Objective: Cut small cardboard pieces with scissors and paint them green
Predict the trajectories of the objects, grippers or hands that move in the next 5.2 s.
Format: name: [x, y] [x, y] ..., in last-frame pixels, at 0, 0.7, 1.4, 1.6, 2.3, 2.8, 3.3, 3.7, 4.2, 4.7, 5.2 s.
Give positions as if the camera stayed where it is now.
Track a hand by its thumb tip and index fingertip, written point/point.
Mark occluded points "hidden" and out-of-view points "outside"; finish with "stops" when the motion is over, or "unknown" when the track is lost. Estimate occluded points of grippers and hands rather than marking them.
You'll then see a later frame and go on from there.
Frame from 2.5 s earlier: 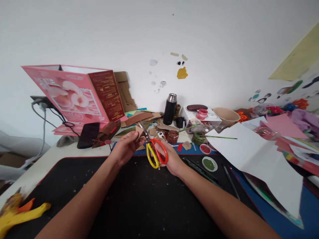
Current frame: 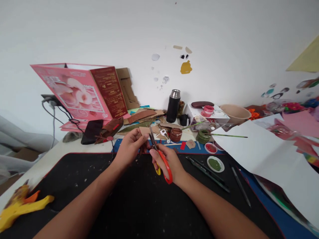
left hand: [152, 133]/[148, 136] [154, 135]/[148, 138] [152, 134]/[147, 139] [152, 135]/[146, 140] [149, 132]/[144, 140] [149, 133]/[142, 140] [148, 132]/[143, 139] [149, 132]/[144, 139] [147, 132]/[141, 140] stops
right hand: [149, 150]/[151, 156] [149, 151]/[152, 157] [152, 151]/[157, 158] [152, 151]/[157, 158] [152, 152]/[157, 158] [146, 153]/[150, 157] [148, 152]/[152, 156] [150, 153]/[157, 159] stops

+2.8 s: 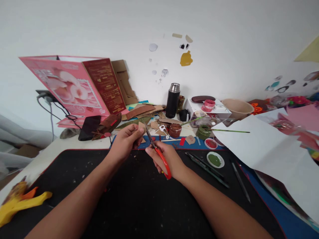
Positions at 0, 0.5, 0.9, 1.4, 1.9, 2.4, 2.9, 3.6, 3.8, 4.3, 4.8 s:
right hand: [144, 149]/[148, 153] [146, 148]/[150, 152] [147, 149]/[156, 155] [147, 150]/[153, 155] [147, 150]/[154, 156] [149, 151]/[155, 156] [149, 151]/[156, 157] [140, 161]/[145, 154] [141, 155]/[145, 154] [143, 152]/[147, 156] [144, 152]/[147, 156]

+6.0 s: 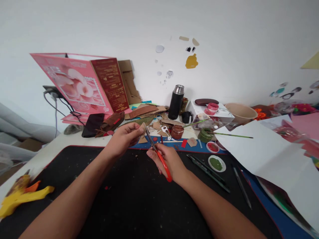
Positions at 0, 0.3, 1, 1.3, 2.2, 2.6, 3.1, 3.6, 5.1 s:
right hand: [146, 151]/[149, 156] [147, 151]/[150, 156] [146, 151]/[153, 158] [146, 151]/[155, 158] [147, 151]/[157, 159] [147, 152]/[158, 159] [144, 154]/[150, 157] [140, 163]/[146, 156] [146, 151]/[151, 157]

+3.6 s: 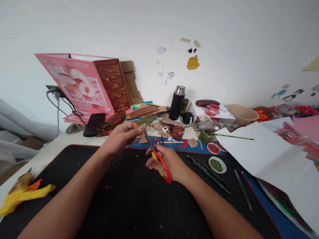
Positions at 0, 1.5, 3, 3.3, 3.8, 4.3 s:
left hand: [144, 129]/[137, 133] [147, 131]/[140, 135] [146, 131]/[137, 136] [150, 134]/[143, 140] [148, 130]/[141, 139] [147, 131]/[140, 138]
right hand: [141, 163]/[146, 156] [147, 151]/[151, 157] [146, 153]/[155, 160] stops

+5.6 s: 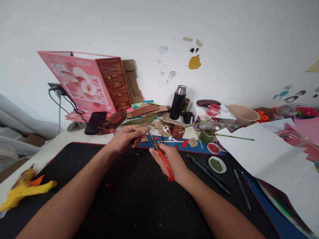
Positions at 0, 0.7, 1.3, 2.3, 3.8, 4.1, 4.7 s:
right hand: [148, 151]/[159, 158] [149, 150]/[158, 158] [145, 154]/[150, 155] [141, 165]/[147, 155] [147, 150]/[149, 154] [147, 150]/[150, 155] [147, 149]/[153, 157]

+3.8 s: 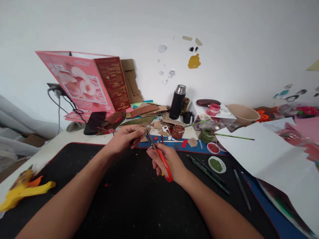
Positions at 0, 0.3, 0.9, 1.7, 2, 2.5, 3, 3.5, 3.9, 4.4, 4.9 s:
right hand: [146, 150]/[148, 154] [146, 150]/[149, 155] [146, 149]/[152, 157] [145, 151]/[153, 158] [144, 152]/[154, 158] [147, 149]/[153, 155] [146, 150]/[151, 154] [143, 156]/[148, 154] [140, 163]/[146, 155] [139, 168]/[145, 155] [140, 166]/[144, 155]

